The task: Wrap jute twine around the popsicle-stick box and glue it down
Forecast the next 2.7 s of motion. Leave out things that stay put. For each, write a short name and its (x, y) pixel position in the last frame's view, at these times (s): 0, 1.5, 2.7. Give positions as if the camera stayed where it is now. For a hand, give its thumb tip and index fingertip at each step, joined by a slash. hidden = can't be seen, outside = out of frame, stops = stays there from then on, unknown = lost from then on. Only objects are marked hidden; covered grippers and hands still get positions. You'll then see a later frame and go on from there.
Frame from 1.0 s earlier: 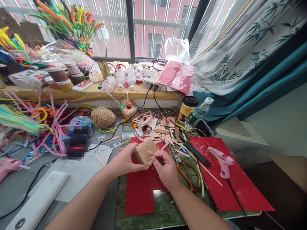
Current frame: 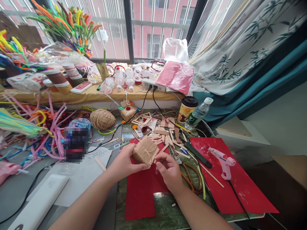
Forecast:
twine-wrapped popsicle-stick box: (145, 151) (145, 148) (135, 138)
left hand: (146, 165)/(142, 153) (146, 162)/(141, 151) (139, 151)/(131, 151)

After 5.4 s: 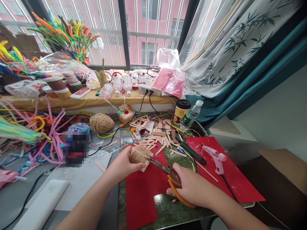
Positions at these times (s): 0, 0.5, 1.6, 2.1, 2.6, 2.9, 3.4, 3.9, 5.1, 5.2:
twine-wrapped popsicle-stick box: hidden (141, 157) (141, 157) (141, 157) (145, 156) (150, 156) (150, 154) (150, 153) (152, 157) (154, 157)
orange-handled scissors: (173, 178) (173, 178) (172, 177) (173, 175) (187, 171) (191, 170) stops
short piece of jute twine: hidden hidden hidden hidden (139, 150) (138, 157) (143, 160) (141, 156) (141, 153) (138, 150)
right hand: (169, 192)/(177, 180) (168, 184)/(175, 177) (167, 180)/(176, 176) (168, 178)/(177, 177) (190, 171)/(189, 167) (166, 177)/(167, 158) (159, 169)/(156, 160) (170, 155)/(167, 152) unknown

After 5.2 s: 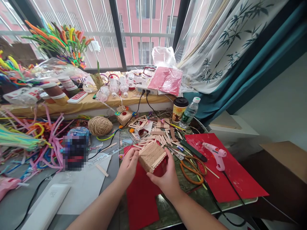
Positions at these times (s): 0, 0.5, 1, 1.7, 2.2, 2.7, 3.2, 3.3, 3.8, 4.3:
twine-wrapped popsicle-stick box: (152, 157) (154, 156) (150, 157) (150, 161) (153, 178) (159, 190) (156, 180) (156, 176) (149, 166) (147, 167)
short piece of jute twine: (137, 151) (128, 146) (129, 153) stops
left hand: (140, 151)/(142, 155) (126, 142)/(129, 142) (149, 160)/(147, 149) (152, 165)/(146, 153) (155, 192)/(149, 165) (156, 205)/(152, 185) (158, 198)/(152, 164) (158, 193)/(152, 163) (139, 155)/(145, 152) (133, 173)/(135, 155)
right hand: (148, 173)/(165, 149) (150, 172)/(168, 149) (149, 176)/(166, 152) (165, 164)/(165, 149) (161, 187)/(162, 164) (175, 196)/(166, 181) (168, 183)/(165, 167) (165, 179)/(164, 164) (165, 159)/(158, 154) (183, 168)/(179, 153)

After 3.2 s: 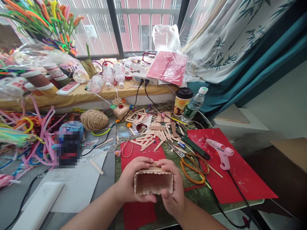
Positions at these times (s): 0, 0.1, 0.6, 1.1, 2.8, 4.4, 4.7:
twine-wrapped popsicle-stick box: (153, 181) (153, 177) (146, 165) stops
left hand: (154, 205)/(148, 166) (154, 198)/(148, 165) (133, 155)/(141, 151) (121, 183)/(125, 159) unknown
right hand: (165, 191)/(163, 170) (162, 185)/(161, 166) (163, 160)/(156, 153) (184, 175)/(180, 155) unknown

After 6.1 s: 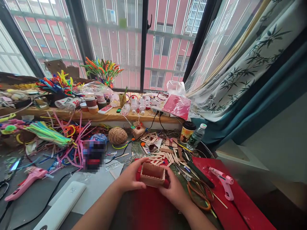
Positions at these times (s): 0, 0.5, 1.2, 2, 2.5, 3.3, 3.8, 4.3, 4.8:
twine-wrapped popsicle-stick box: (153, 175) (132, 154) (140, 156) (149, 164) (153, 174) (158, 182) (159, 181) (158, 183) (154, 181)
short piece of jute twine: (140, 166) (139, 166) (170, 161) (165, 166) (167, 170) (165, 165) (163, 171) (161, 194) (156, 181)
left hand: (147, 185)/(148, 161) (120, 151)/(125, 150) (136, 155)/(135, 151) (148, 170)/(141, 155) (147, 168)/(149, 159) (153, 197)/(155, 163) (147, 171)/(150, 164) (157, 206)/(159, 170) (155, 182)/(152, 164)
right hand: (159, 187)/(160, 168) (138, 177)/(139, 173) (172, 158)/(172, 161) (163, 169)/(163, 159) (165, 170)/(164, 164) (167, 165)/(164, 164) (172, 167)/(168, 166) (167, 200)/(166, 202) (160, 184)/(161, 187)

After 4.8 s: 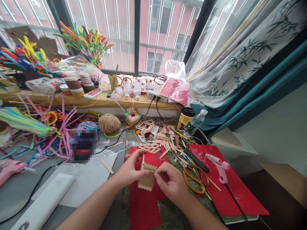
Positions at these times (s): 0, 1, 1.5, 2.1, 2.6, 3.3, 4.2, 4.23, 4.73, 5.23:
twine-wrapped popsicle-stick box: (149, 171) (149, 164) (147, 164) (139, 169) (143, 164) (146, 164) (148, 161) (148, 161) (146, 162) (142, 162)
short piece of jute twine: (151, 170) (151, 162) (150, 160) (146, 160) (151, 157) (152, 156) (150, 155) (150, 155) (151, 155) (148, 155)
left hand: (150, 172)/(147, 152) (144, 159)/(146, 147) (151, 170)/(146, 149) (143, 161)/(145, 158) (143, 173)/(148, 155) (146, 169)/(150, 156) (145, 168)/(155, 160) (146, 169)/(155, 160) (145, 168)/(151, 153) (141, 158)/(142, 146)
right hand: (156, 174)/(157, 177) (156, 164)/(158, 164) (157, 163)/(158, 163) (152, 166)/(148, 160) (158, 160)/(153, 155) (157, 163)/(151, 157) (155, 165)/(150, 159) (155, 165)/(150, 159) (157, 162)/(154, 156) (154, 163)/(151, 160)

